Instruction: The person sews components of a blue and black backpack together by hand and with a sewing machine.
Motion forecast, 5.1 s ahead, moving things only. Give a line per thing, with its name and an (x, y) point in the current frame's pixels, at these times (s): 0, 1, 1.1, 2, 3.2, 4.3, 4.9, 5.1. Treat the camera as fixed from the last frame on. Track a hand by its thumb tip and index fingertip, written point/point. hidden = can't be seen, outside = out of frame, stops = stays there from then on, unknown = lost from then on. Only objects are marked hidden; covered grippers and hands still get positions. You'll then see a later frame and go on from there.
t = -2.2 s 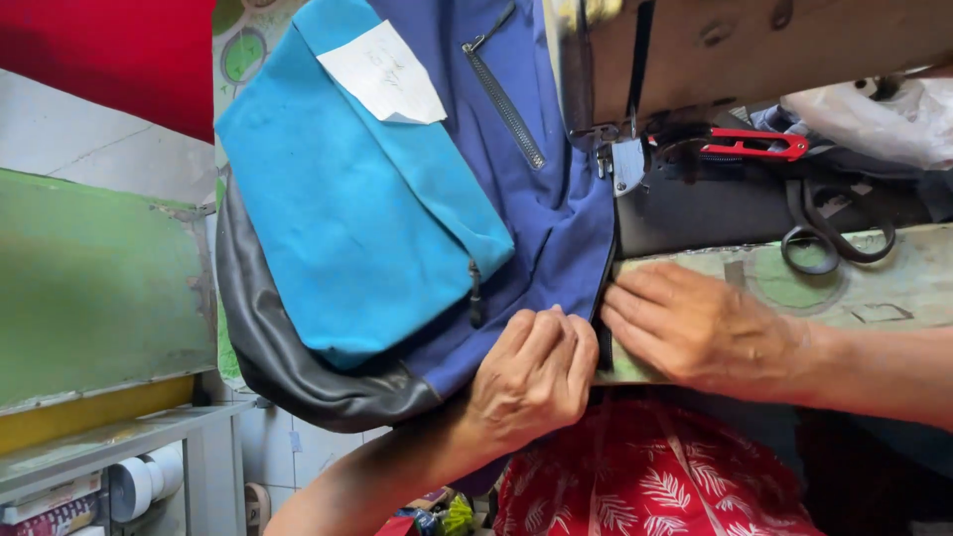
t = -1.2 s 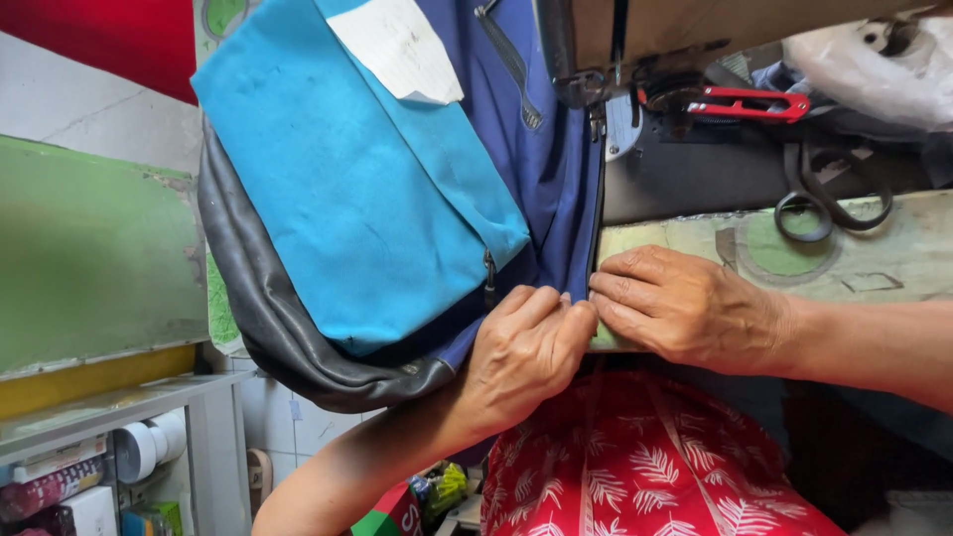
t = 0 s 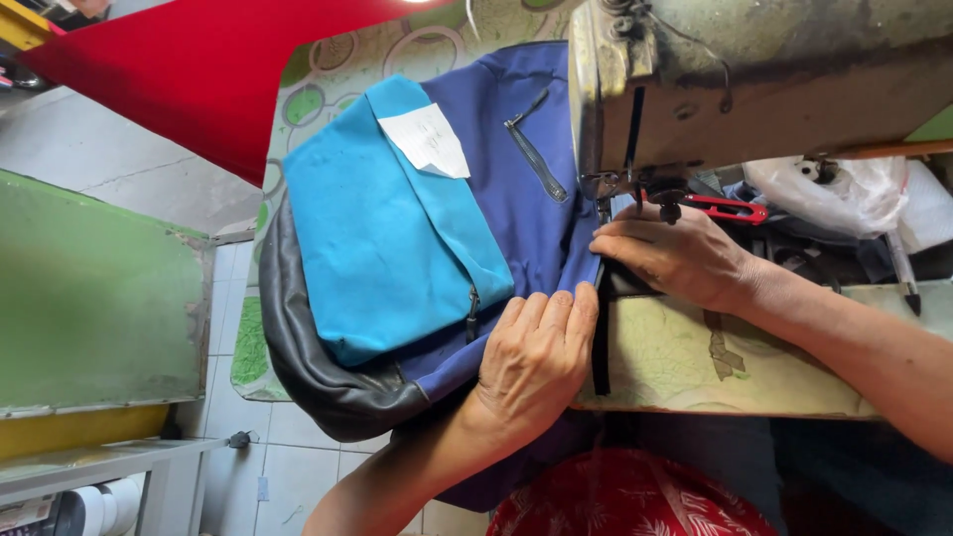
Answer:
blue and black backpack: (424, 246) (426, 251) (425, 248) (425, 248) (425, 232) (428, 205) stops
black zipper strip: (602, 320) (598, 267) (603, 264) (613, 321) (601, 314) (603, 300) (605, 313) (610, 310)
left hand: (574, 302)/(582, 289) (582, 283)/(591, 283) (590, 289)/(597, 292) (629, 260)/(594, 266) (587, 254)/(590, 255) (596, 225)/(587, 259) (603, 234)/(598, 251) (604, 235)/(599, 252)
right hand: (619, 244)/(596, 244) (621, 255)/(593, 249) (621, 262)/(595, 250) (609, 261)/(621, 249) (621, 251)/(607, 243) (640, 267)/(615, 249) stops

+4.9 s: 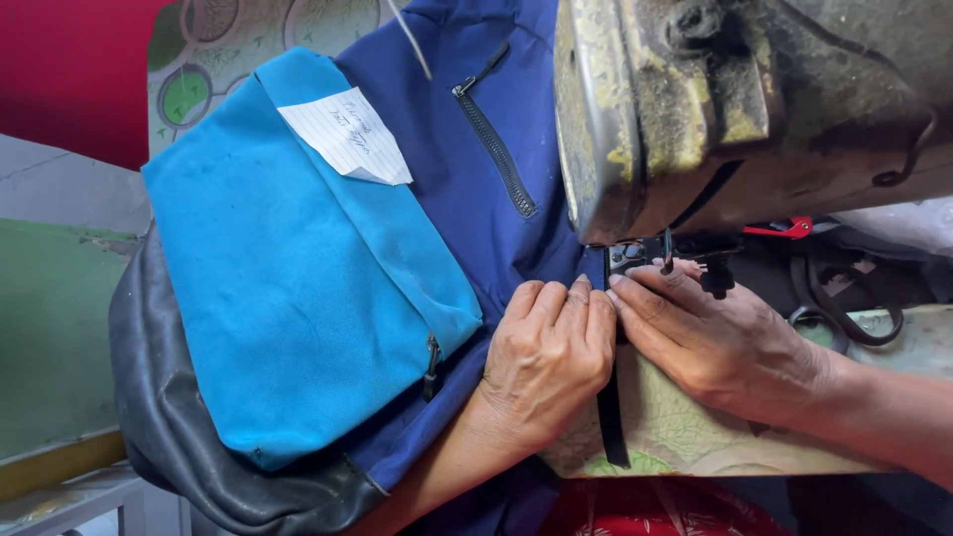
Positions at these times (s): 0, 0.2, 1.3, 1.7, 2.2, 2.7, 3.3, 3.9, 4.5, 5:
blue and black backpack: (350, 268) (350, 268) (349, 259) (349, 253) (352, 250) (353, 252) (351, 244) (353, 249) stops
black zipper strip: (609, 380) (616, 380) (616, 374) (614, 365) (609, 360) (614, 359) (610, 350) (604, 348) stops
left hand: (602, 290)/(596, 307) (604, 292)/(597, 308) (599, 292)/(596, 309) (603, 280)/(596, 302) (596, 279)/(590, 314) (606, 277)/(597, 315) (597, 268)/(595, 308) (589, 290)/(591, 275) (581, 341)/(567, 331) (589, 313)/(578, 311)
right hand: (649, 320)/(621, 301) (645, 321)/(618, 301) (646, 313)/(615, 298) (643, 301)/(613, 284) (647, 314)/(617, 298) (647, 312)/(621, 300) (651, 290)/(618, 284) (631, 285)/(612, 291) (609, 287)/(596, 287) (611, 296)/(596, 288)

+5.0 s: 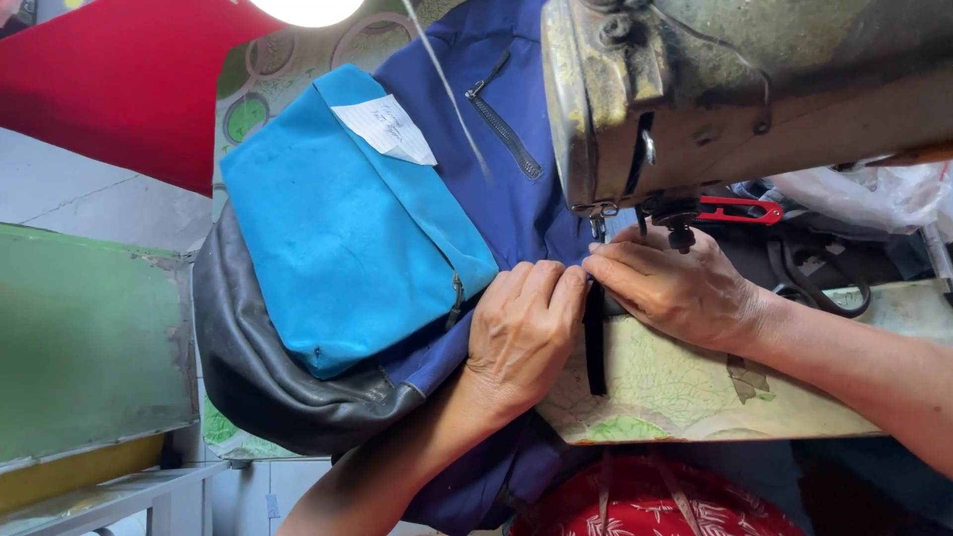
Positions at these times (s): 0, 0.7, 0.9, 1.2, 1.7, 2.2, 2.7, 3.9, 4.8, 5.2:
blue and black backpack: (390, 231) (390, 228) (387, 227) (387, 229) (385, 228) (386, 230) (384, 230) (387, 221) (437, 219) (428, 228)
black zipper strip: (594, 320) (593, 320) (590, 319) (597, 323) (598, 301) (602, 309) (605, 314) (607, 311) (635, 307) (625, 308)
left hand: (580, 279)/(572, 279) (579, 283)/(576, 281) (570, 271)/(574, 283) (570, 273)/(571, 284) (586, 278)/(590, 280) (589, 277)/(585, 284) (588, 279)/(588, 266) (585, 260)/(588, 272) (616, 263)/(601, 293) (607, 299)/(601, 288)
right hand: (602, 271)/(590, 266) (624, 258)/(604, 257) (629, 278)/(602, 270) (631, 290)/(601, 278) (630, 287)/(603, 279) (627, 289)/(602, 281) (635, 295)/(607, 274) (652, 262)/(605, 253) (629, 250)/(640, 272) (637, 247)/(633, 270)

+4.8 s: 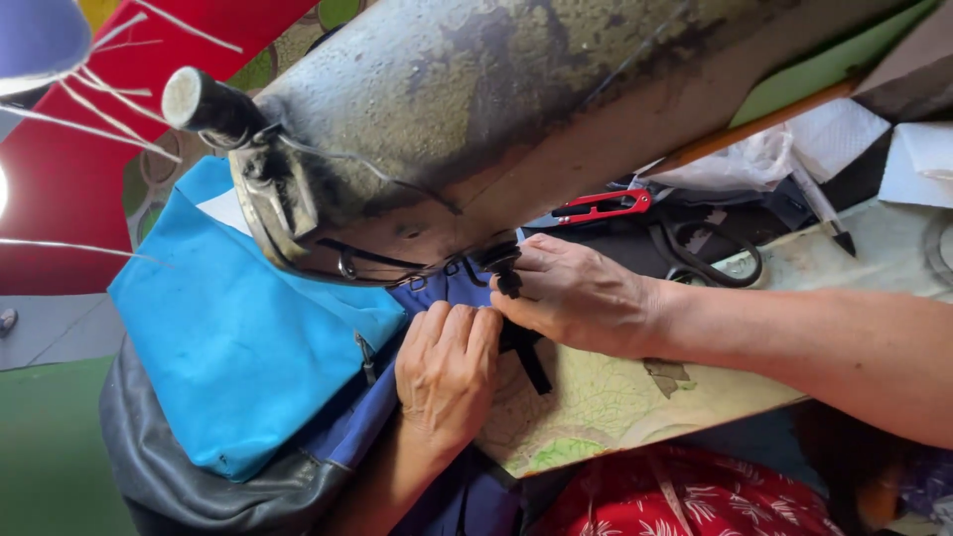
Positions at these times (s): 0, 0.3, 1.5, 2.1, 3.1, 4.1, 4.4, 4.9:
blue and black backpack: (283, 328) (279, 337) (324, 290) (287, 325) (293, 319) stops
black zipper strip: (521, 345) (517, 345) (534, 326) (519, 347) (521, 350) (510, 335) (525, 337) (521, 325)
left hand: (485, 310)/(485, 340) (477, 355)/(476, 340) (499, 377)/(506, 393) (448, 366)/(464, 371) (460, 339)/(471, 342) (474, 344)/(482, 341) (476, 341)/(484, 346) (482, 329)/(484, 347)
right hand: (498, 290)/(520, 306) (512, 281)/(517, 304) (526, 297)/(505, 300) (529, 304)/(495, 310) (519, 306)/(500, 310) (505, 314)/(498, 294) (521, 316)/(513, 298) (526, 300)/(513, 280)

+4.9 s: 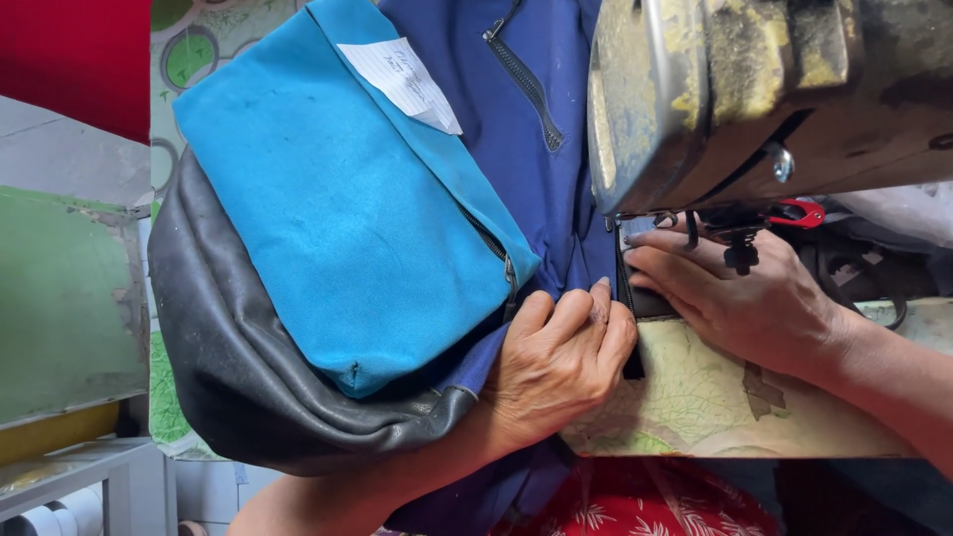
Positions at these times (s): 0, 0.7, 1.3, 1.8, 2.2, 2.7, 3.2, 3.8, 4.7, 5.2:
black zipper strip: (627, 305) (624, 296) (622, 293) (620, 287) (621, 285) (626, 292) (629, 299) (624, 291) (624, 283) (634, 295)
left hand: (621, 298)/(606, 317) (626, 302)/(615, 314) (623, 301)/(613, 319) (624, 300)/(612, 320) (626, 287)/(613, 318) (622, 282)/(616, 304) (624, 287)/(614, 291) (620, 275)/(608, 309) (622, 271)/(607, 310) (630, 276)/(620, 286)
right hand: (640, 281)/(636, 255) (650, 299)/(623, 275) (662, 280)/(622, 257) (652, 282)/(621, 252) (660, 274)/(623, 247) (681, 258)/(634, 245) (669, 279)/(637, 266) (680, 262)/(618, 234) (684, 273)/(627, 233) (671, 258)/(629, 245)

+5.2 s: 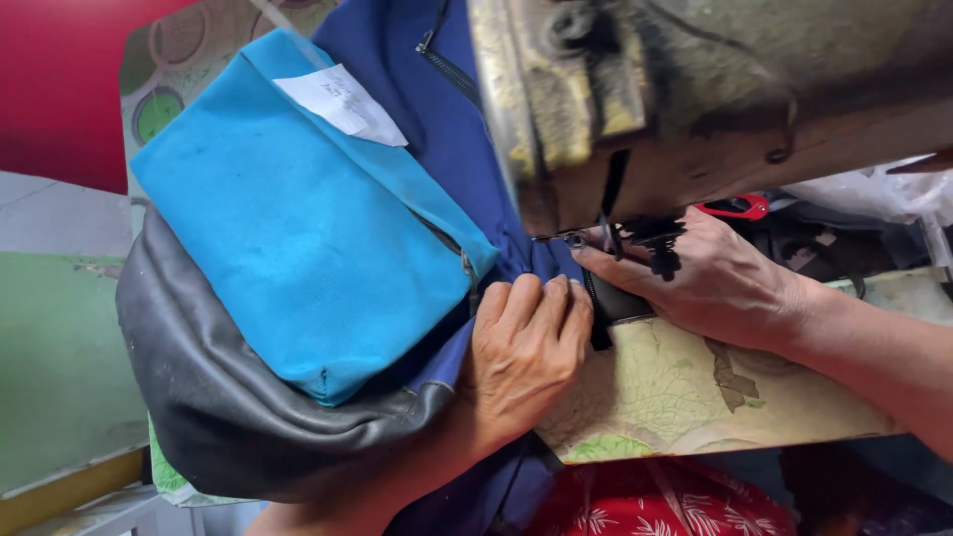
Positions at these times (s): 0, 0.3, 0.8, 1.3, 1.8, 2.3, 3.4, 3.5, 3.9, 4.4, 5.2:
blue and black backpack: (335, 235) (337, 234) (340, 235) (335, 225) (348, 238) (355, 243) (353, 244) (355, 244) (353, 243) (352, 237) (345, 230)
black zipper strip: (594, 302) (595, 304) (596, 304) (595, 297) (595, 307) (595, 310) (594, 316) (594, 317) (593, 315) (593, 315) (591, 280)
left hand: (576, 288)/(572, 298) (582, 289)/(575, 292) (576, 289)/(576, 281) (566, 273)/(565, 278) (572, 283)/(579, 295) (576, 312)/(582, 304) (581, 309)/(571, 307) (583, 307)/(570, 306) (587, 309)/(576, 303) (584, 315)/(583, 302) (591, 314)/(589, 306)
right hand: (628, 262)/(581, 255) (625, 261)/(580, 250) (627, 273)/(591, 263) (622, 256)/(585, 256) (606, 285)/(595, 283) (594, 284)/(590, 285) (603, 284)/(595, 295) (606, 286)/(593, 298) (599, 292)/(591, 295) (601, 299)/(597, 300) (614, 310)/(604, 303)

